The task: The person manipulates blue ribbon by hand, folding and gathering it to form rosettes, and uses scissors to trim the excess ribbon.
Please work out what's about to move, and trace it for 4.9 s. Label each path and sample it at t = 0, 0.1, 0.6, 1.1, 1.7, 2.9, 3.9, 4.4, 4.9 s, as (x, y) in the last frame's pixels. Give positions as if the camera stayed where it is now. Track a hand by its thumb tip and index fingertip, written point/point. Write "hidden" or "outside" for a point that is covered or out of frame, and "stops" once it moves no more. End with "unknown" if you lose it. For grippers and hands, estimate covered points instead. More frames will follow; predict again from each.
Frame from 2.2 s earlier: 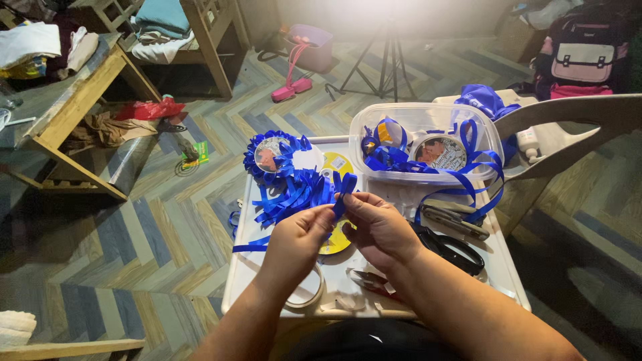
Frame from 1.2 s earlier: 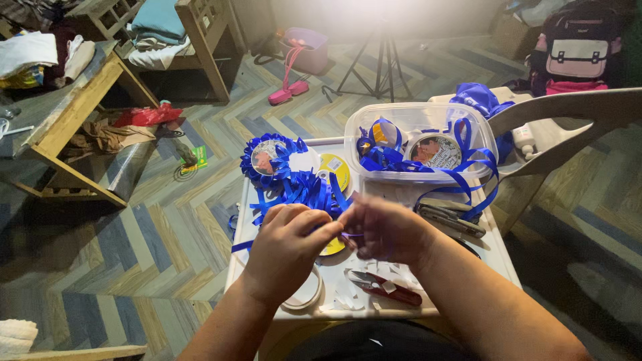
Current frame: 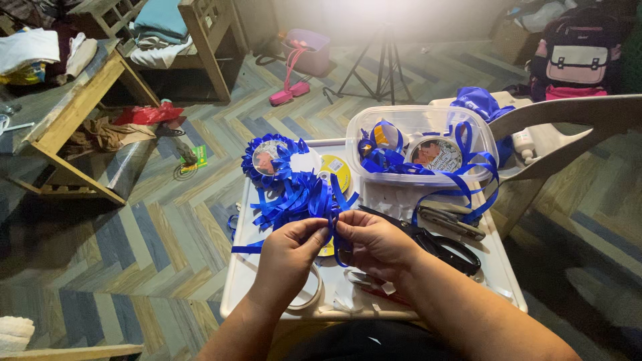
long blue satin ribbon: (335, 231) (335, 231) (335, 232) (338, 229) (345, 214) (341, 249) (341, 221) stops
left hand: (327, 232)/(331, 225) (327, 232)/(333, 224) (327, 229)/(326, 222) (329, 229)/(329, 224) (333, 238)/(330, 224) (331, 259)/(335, 233) (325, 231)/(329, 218) (328, 228)/(333, 222) (327, 224)/(336, 220)
right hand: (341, 222)/(336, 223) (340, 221)/(332, 220) (338, 222)/(330, 223) (340, 227)/(332, 226) (359, 207)/(357, 204) (346, 247)/(341, 249) (349, 211)/(340, 212) (344, 214)/(339, 214) (344, 213)/(340, 213)

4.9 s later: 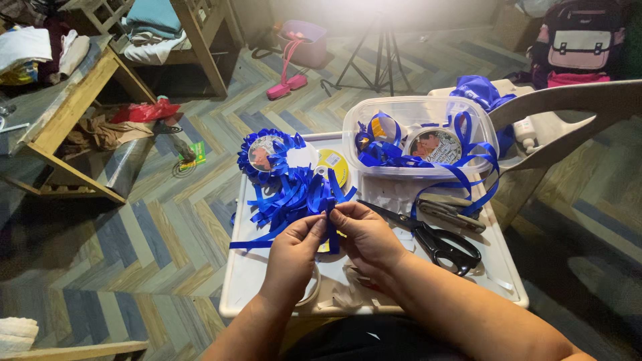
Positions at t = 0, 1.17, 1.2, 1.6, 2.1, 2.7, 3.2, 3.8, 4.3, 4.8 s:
long blue satin ribbon: (331, 222) (337, 218) (337, 218) (341, 210) (340, 210) (342, 220) (353, 255) (330, 229) (332, 226) (334, 212)
left hand: (321, 222)/(331, 218) (329, 229)/(332, 218) (329, 229)/(332, 218) (343, 234)/(339, 218) (335, 230)/(340, 224) (322, 235)/(327, 223) (318, 239)/(334, 229) (322, 231)/(325, 225) (328, 228)/(334, 224) (333, 236)/(329, 223)
right hand: (339, 211)/(335, 211) (348, 205)/(340, 204) (348, 205)/(340, 204) (351, 201)/(346, 198) (352, 199)/(349, 196) (382, 183)/(354, 201) (341, 237)/(334, 238) (339, 224)/(335, 224) (338, 212)/(332, 213) (345, 204)/(342, 200)

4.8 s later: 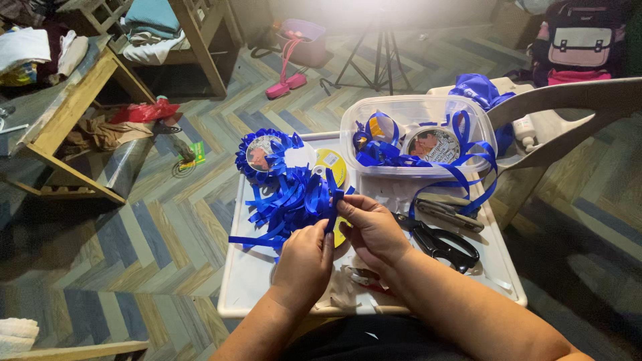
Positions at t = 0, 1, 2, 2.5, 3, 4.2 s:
long blue satin ribbon: (333, 212) (342, 242) (332, 218) (335, 209) (345, 243) (338, 213)
left hand: (332, 235)/(328, 222) (307, 234)/(321, 218) (323, 227)/(329, 222) (332, 234)/(330, 225) (311, 235)/(323, 220) (349, 239)/(332, 218)
right hand: (344, 203)/(341, 199) (339, 229)/(337, 233) (343, 205)/(335, 206) (347, 201)/(343, 200) (342, 216)/(330, 227) (347, 200)/(340, 199)

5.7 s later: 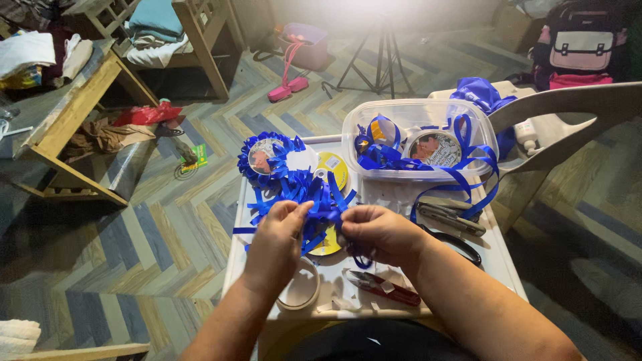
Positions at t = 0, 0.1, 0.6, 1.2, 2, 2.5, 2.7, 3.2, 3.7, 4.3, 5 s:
long blue satin ribbon: (336, 218) (336, 212) (341, 210) (341, 207) (333, 232) (332, 227) (332, 230) (341, 224) (426, 171) (392, 201) (343, 209)
left hand: (302, 225)/(312, 203) (312, 228)/(318, 212) (331, 227)/(337, 219) (332, 232)/(332, 224) (298, 219)/(300, 207) (324, 231)/(326, 225) (325, 234)/(326, 230) (329, 245)/(327, 228) (169, 208)/(169, 210) (84, 154)/(77, 147) (354, 239)/(341, 198)
right hand: (346, 223)/(340, 224) (349, 211)/(341, 210) (352, 197)/(342, 196) (353, 199)/(346, 194) (344, 239)/(340, 241) (336, 219)/(324, 212) (335, 226)/(321, 222) (346, 214)/(339, 210) (464, 148)/(454, 147) (400, 185)/(396, 179) (353, 204)/(345, 198)

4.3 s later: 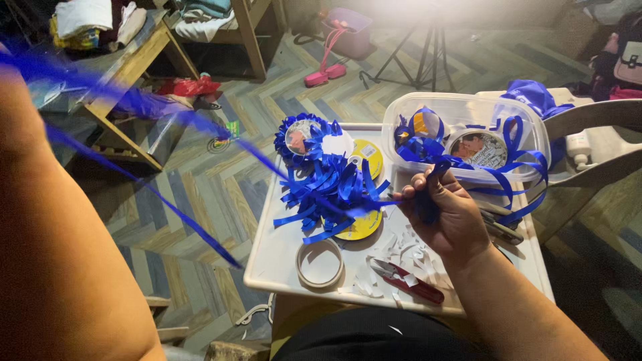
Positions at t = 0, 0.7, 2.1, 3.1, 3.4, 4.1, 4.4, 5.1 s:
long blue satin ribbon: (426, 196) (373, 199) (369, 210) (366, 195) (372, 194) (378, 202) (382, 232) (378, 208)
left hand: (130, 118)/(123, 111) (382, 229)/(372, 187) (341, 192)/(343, 180) (350, 214)/(352, 204) (354, 216)/(357, 205) (360, 219)/(364, 208) (359, 222)/(370, 206) (352, 211)/(357, 200)
right hand: (436, 181)/(432, 174) (383, 195)/(376, 188) (375, 207)/(367, 207) (385, 179)/(375, 176) (388, 177)/(379, 175) (432, 164)/(409, 172) (380, 212)/(369, 217) (384, 195)/(375, 196)

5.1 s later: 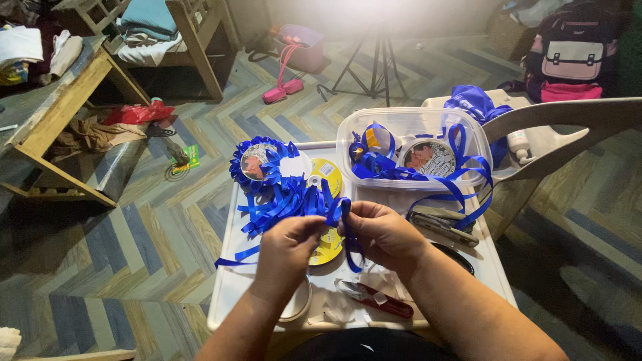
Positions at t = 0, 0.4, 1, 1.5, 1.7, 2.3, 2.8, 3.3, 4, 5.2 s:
long blue satin ribbon: (346, 227) (338, 221) (341, 205) (302, 209) (301, 210) (298, 221) (302, 225) (310, 235) (313, 226) (318, 235)
large black scissors: (448, 255) (448, 255) (448, 255) (415, 244) (417, 241) (409, 255) (406, 260) (404, 262) (399, 261) (391, 262)
left hand: (320, 233)/(324, 221) (328, 234)/(335, 225) (342, 224)/(348, 225) (304, 210)/(312, 217) (300, 212)/(308, 220) (297, 228)/(302, 240) (299, 233)/(306, 242) (309, 241)/(313, 251) (310, 235)/(316, 244) (316, 246)/(319, 254)
right hand: (351, 213)/(342, 215) (348, 203)/(339, 205) (348, 198)/(342, 197) (436, 282)/(427, 253) (434, 278)/(418, 230) (464, 279)/(396, 265) (457, 274)/(391, 276) (447, 270)/(385, 278) (442, 268)/(380, 276) (447, 276)/(380, 278)

